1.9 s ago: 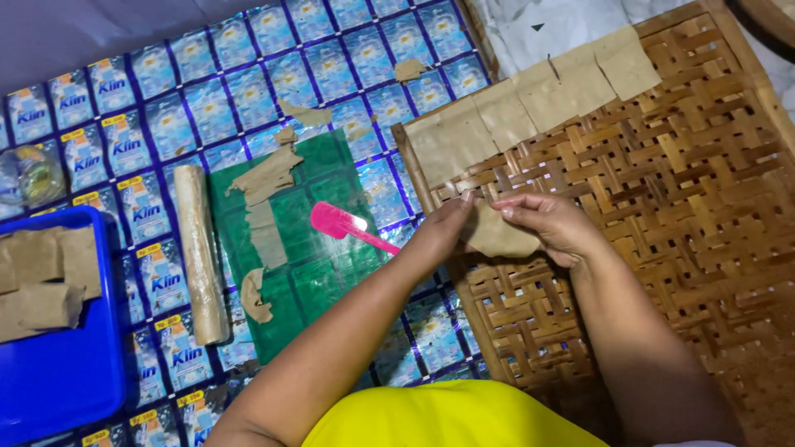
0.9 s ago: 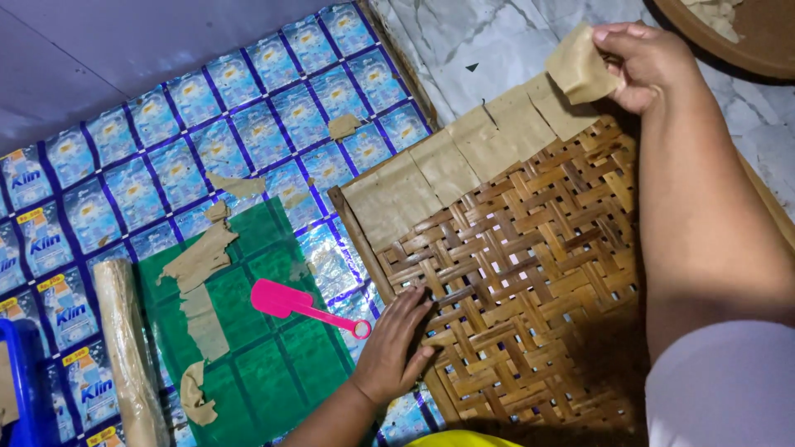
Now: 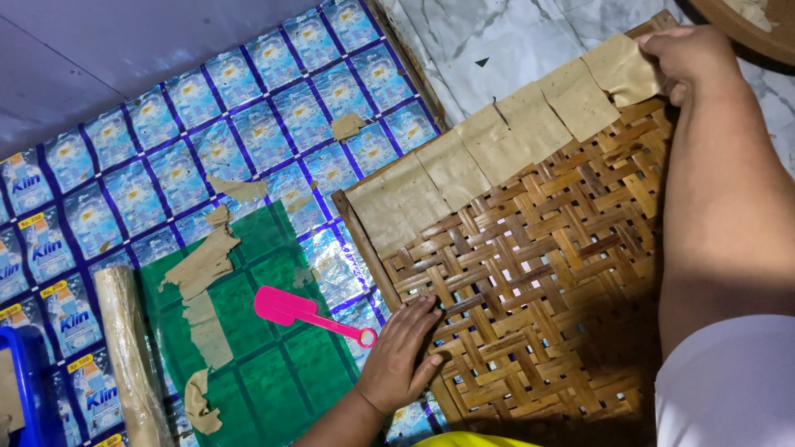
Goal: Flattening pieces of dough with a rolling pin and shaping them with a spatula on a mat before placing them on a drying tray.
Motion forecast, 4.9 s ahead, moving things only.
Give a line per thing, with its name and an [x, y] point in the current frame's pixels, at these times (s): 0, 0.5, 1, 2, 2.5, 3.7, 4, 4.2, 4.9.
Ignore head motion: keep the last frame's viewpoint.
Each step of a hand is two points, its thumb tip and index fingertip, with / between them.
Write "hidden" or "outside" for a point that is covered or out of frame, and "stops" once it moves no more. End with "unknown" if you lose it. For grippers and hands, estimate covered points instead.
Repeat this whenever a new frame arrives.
pink plastic spatula: [309, 317] [309, 317] [309, 317] [309, 317] [309, 317] [309, 317] [305, 307] [287, 322] [259, 285]
left hand: [444, 354]/[438, 311] [445, 357]/[440, 317] [445, 354]/[442, 318] [446, 354]/[443, 318] [447, 355]/[444, 320] [370, 375]/[378, 357] [186, 418]/[172, 399] [154, 430]/[146, 407] [192, 388]/[193, 381]
right hand: [649, 40]/[647, 46] [683, 92]/[678, 107] [628, 99]/[650, 97] [627, 96]/[634, 91] [657, 125]/[652, 124] [376, 310]/[374, 301] [331, 335]/[316, 318] [316, 351]/[294, 329] [263, 293]/[262, 287]

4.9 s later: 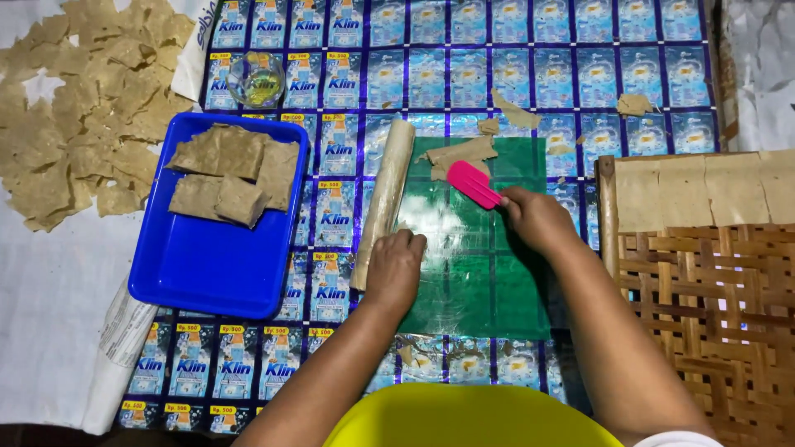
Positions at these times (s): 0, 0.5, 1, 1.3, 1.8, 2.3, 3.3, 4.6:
pink plastic spatula: [492, 197] [538, 166] [513, 174] [510, 191] [487, 191] [457, 198] [528, 158] [553, 174]
large ragged piece of dough: [460, 155] [469, 162] [479, 175] [483, 175] [486, 177] [478, 178] [481, 177] [453, 183]
left hand: [419, 250]/[422, 245] [458, 185]/[448, 136] [456, 196]/[462, 164] [468, 201]/[474, 166] [471, 207]/[476, 175] [443, 197]/[442, 176] [474, 189]/[476, 174] [424, 290]/[427, 260]
right hand: [504, 203]/[498, 199] [551, 175]/[548, 177] [535, 191]/[522, 182] [511, 220]/[513, 210] [489, 227]/[495, 196] [461, 227]/[467, 198] [507, 175]/[510, 172] [535, 261]/[547, 272]

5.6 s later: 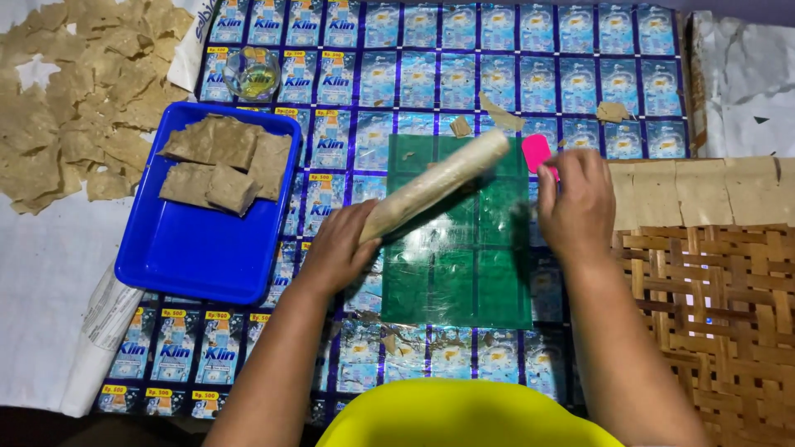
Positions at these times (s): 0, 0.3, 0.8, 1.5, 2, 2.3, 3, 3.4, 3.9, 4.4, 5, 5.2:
plastic-wrapped rolling pin: [422, 192] [445, 171] [448, 170] [451, 186] [452, 169] [452, 178] [452, 200] [449, 173] [449, 183] [451, 224] [451, 221] [456, 204]
large ragged piece of dough: [453, 172] [453, 172] [453, 172] [443, 164] [448, 180] [449, 171] [447, 182] [445, 181] [446, 176] [447, 198] [448, 198] [452, 192]
left hand: [379, 237]/[377, 199] [399, 193]/[412, 158] [401, 141]/[399, 122] [408, 175]/[403, 147] [408, 125]/[402, 94] [412, 150]/[407, 124] [416, 191]/[406, 169] [408, 135]/[397, 102] [413, 163]/[405, 136] [415, 236]/[413, 205] [423, 220]/[408, 187] [427, 180]/[412, 154]
right hand: [541, 176]/[548, 172] [491, 143]/[501, 151] [492, 147]/[494, 136] [484, 184]/[506, 148] [490, 140]/[496, 106] [481, 151]/[494, 125] [475, 198]/[503, 164] [479, 131]/[491, 104] [475, 160]/[489, 135] [479, 232]/[498, 193] [473, 217]/[503, 185] [481, 179]/[498, 154]

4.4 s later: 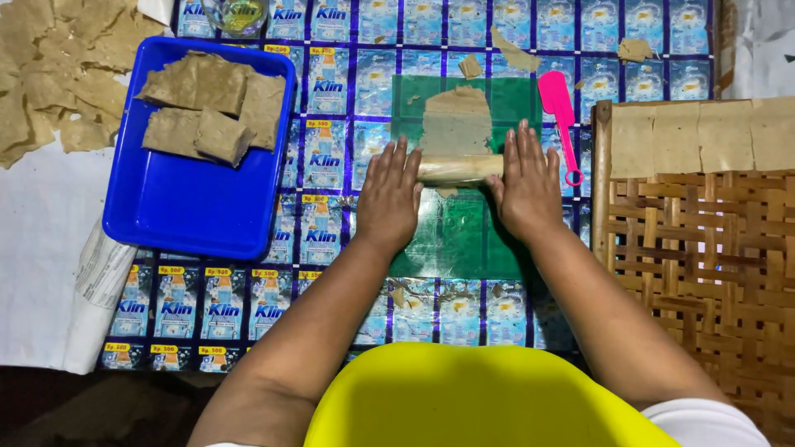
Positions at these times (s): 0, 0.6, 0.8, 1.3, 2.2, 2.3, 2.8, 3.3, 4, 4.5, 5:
plastic-wrapped rolling pin: [460, 169] [459, 166] [464, 147] [460, 160] [464, 173] [466, 176] [467, 179] [469, 179] [465, 132] [461, 149] [458, 189]
left hand: [421, 183]/[418, 150] [429, 165]/[412, 129] [433, 120]/[416, 92] [428, 143]/[416, 111] [426, 185]/[424, 157] [427, 188]/[424, 159] [428, 189]/[425, 160] [428, 190]/[421, 160] [423, 88]/[408, 49] [424, 130]/[416, 98] [419, 207]/[417, 174]
right hand: [489, 177]/[510, 133] [483, 160]/[515, 123] [492, 118]/[511, 88] [487, 140]/[508, 101] [512, 151]/[511, 146] [507, 148]/[506, 144] [519, 136]/[523, 136] [580, 93]/[581, 81] [496, 67]/[520, 35] [489, 117]/[502, 84] [484, 197]/[510, 153]

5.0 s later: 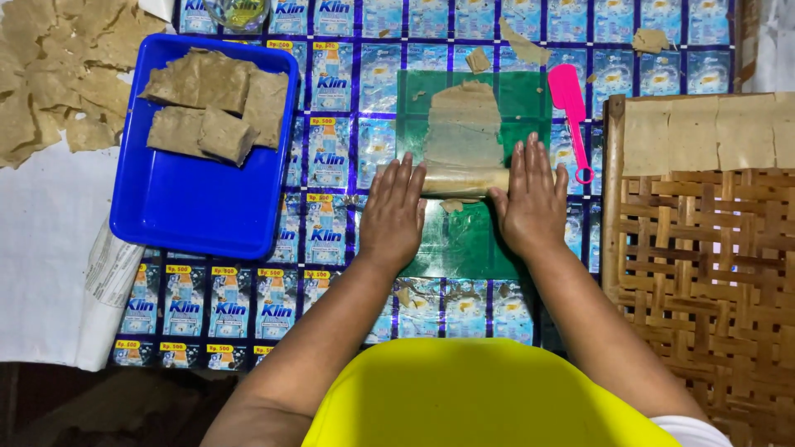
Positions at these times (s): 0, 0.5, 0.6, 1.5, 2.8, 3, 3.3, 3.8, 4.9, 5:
plastic-wrapped rolling pin: [465, 181] [466, 170] [465, 149] [464, 171] [467, 168] [466, 169] [463, 110] [464, 102] [461, 170] [461, 181]
left hand: [425, 200]/[423, 166] [431, 172]/[421, 139] [434, 133]/[420, 105] [432, 173]/[421, 139] [431, 170]/[418, 132] [429, 172]/[417, 136] [433, 66]/[418, 39] [424, 70]/[409, 22] [421, 151]/[411, 117] [423, 167]/[413, 134]
right hand: [491, 190]/[518, 145] [490, 165]/[516, 128] [492, 124]/[516, 94] [489, 173]/[515, 131] [483, 182]/[511, 137] [479, 185]/[510, 141] [485, 72]/[504, 43] [485, 58]/[507, 21] [493, 143]/[516, 105] [493, 163]/[517, 123]

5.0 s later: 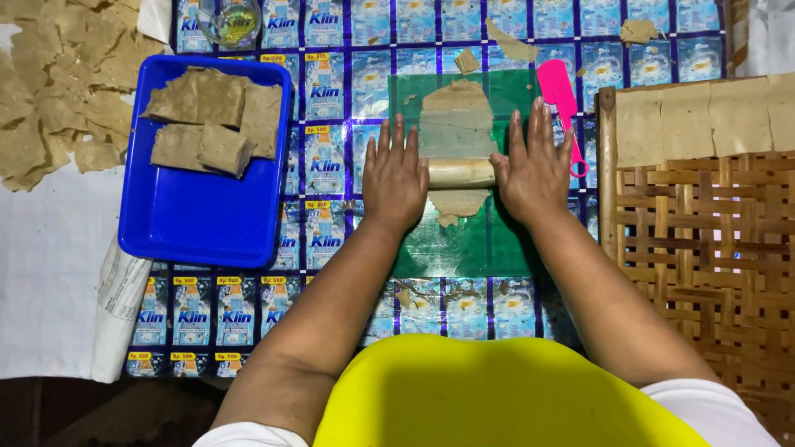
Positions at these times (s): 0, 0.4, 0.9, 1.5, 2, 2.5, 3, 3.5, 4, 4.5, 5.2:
pink plastic spatula: [564, 112] [564, 112] [559, 108] [568, 97] [564, 109] [545, 107] [497, 110] [568, 169] [563, 178] [526, 182] [517, 220]
plastic-wrapped rolling pin: [463, 174] [470, 213] [456, 201] [355, 135] [360, 132] [361, 128] [363, 130] [369, 131] stops
large ragged piece of dough: [457, 150] [460, 168] [459, 157] stops
left hand: [425, 161]/[414, 130] [429, 236]/[418, 201] [423, 233]/[408, 201] [374, 189]/[336, 164] [377, 193]/[350, 166] [378, 191]/[353, 166] [380, 193]/[355, 167] [385, 192]/[361, 166] stops
right hand: [494, 155]/[516, 114] [504, 234]/[519, 192] [554, 127]/[563, 112] [569, 108]/[575, 97] [543, 115]/[544, 115] [521, 116]/[522, 112] [473, 121]/[476, 118] [541, 179]/[547, 175] [539, 187]/[544, 185] [502, 189]/[508, 189] [506, 220]/[517, 229]

